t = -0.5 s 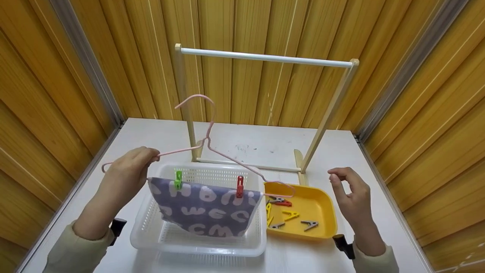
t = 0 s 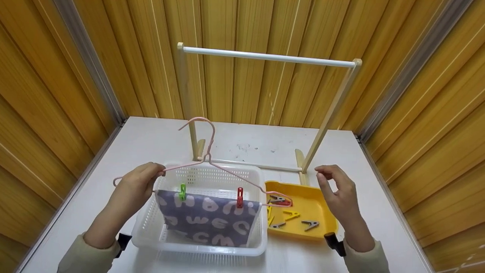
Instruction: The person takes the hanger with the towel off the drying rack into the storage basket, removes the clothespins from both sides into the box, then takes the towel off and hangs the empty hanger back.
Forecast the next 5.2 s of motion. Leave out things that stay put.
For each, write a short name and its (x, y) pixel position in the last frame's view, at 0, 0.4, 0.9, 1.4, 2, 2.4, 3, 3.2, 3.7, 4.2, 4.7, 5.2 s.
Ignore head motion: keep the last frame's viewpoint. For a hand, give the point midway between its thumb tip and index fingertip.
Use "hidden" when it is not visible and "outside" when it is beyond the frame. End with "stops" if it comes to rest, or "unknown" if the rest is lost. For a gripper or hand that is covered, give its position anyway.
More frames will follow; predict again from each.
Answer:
pink wire hanger: (208, 156) (215, 164) (215, 163) (219, 161) (219, 155) (217, 151) (215, 153) (215, 153) (215, 155) (213, 160) stops
green clothespin: (183, 192) (189, 197) (191, 196) (195, 192) stops
red clothespin: (240, 198) (243, 203) (241, 200) (241, 197) (242, 194) (240, 191) (239, 191) stops
left hand: (168, 177) (177, 183) (179, 184) (185, 180) (189, 173) (188, 171) (188, 169) (187, 163) (190, 164) (196, 169) (197, 170) (201, 177)
right hand: (321, 175) (285, 181) (274, 181) (266, 176) (247, 177) (244, 177) (243, 177) (243, 176) (242, 178) (242, 180) (241, 180) (244, 172)

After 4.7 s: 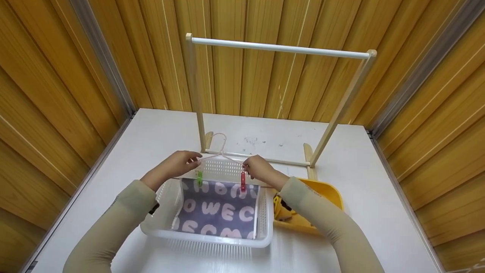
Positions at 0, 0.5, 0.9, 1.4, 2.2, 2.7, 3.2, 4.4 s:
green clothespin: (199, 178) (200, 181) (200, 177) (200, 177) (200, 178) (198, 180) (201, 166) (237, 169)
left hand: (205, 162) (209, 169) (208, 178) (204, 179) (203, 180) (198, 177) (202, 167) (236, 172)
right hand: (248, 173) (251, 165) (258, 168) (264, 176) (270, 179) (272, 178) (277, 174) (266, 175)

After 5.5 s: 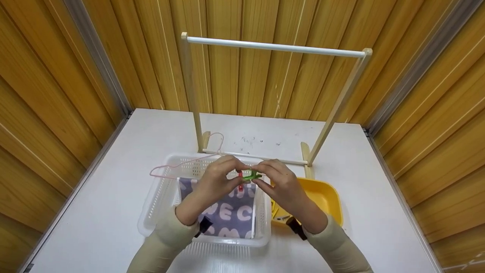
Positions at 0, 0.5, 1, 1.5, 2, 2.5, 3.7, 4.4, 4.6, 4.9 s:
green clothespin: (251, 177) (256, 171) (272, 168) (291, 172) (300, 182) (298, 192) hidden (287, 203) stops
right hand: (256, 178) (260, 174) (275, 171) (294, 176) (305, 186) (300, 196) (290, 203) (287, 198) stops

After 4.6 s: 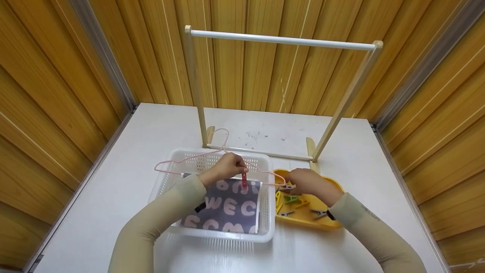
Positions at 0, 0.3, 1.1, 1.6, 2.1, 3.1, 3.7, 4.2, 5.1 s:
red clothespin: (244, 179) (244, 178) (243, 173) (243, 168) (251, 162) (267, 161) (278, 168) (299, 177) (301, 184)
left hand: (250, 174) (249, 171) (249, 168) (250, 163) (257, 158) (272, 165) (257, 165) (236, 171) (221, 179)
right hand: (291, 192) (292, 192) (293, 192) (292, 187) (279, 172) (269, 166) (280, 172) (303, 183) unknown

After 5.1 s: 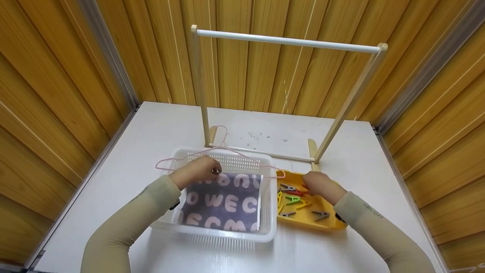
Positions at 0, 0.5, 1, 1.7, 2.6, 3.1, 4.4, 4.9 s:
pink wire hanger: (223, 145) (223, 145) (223, 145) (223, 145) (223, 145) (222, 145) (232, 126) (237, 127)
purple towel with pink letters: (222, 202) (222, 202) (222, 202) (222, 202) (222, 202) (222, 202) (229, 193) (235, 185)
left hand: (223, 178) (223, 175) (222, 174) (223, 176) (224, 177) (224, 173) (232, 173) (230, 162)

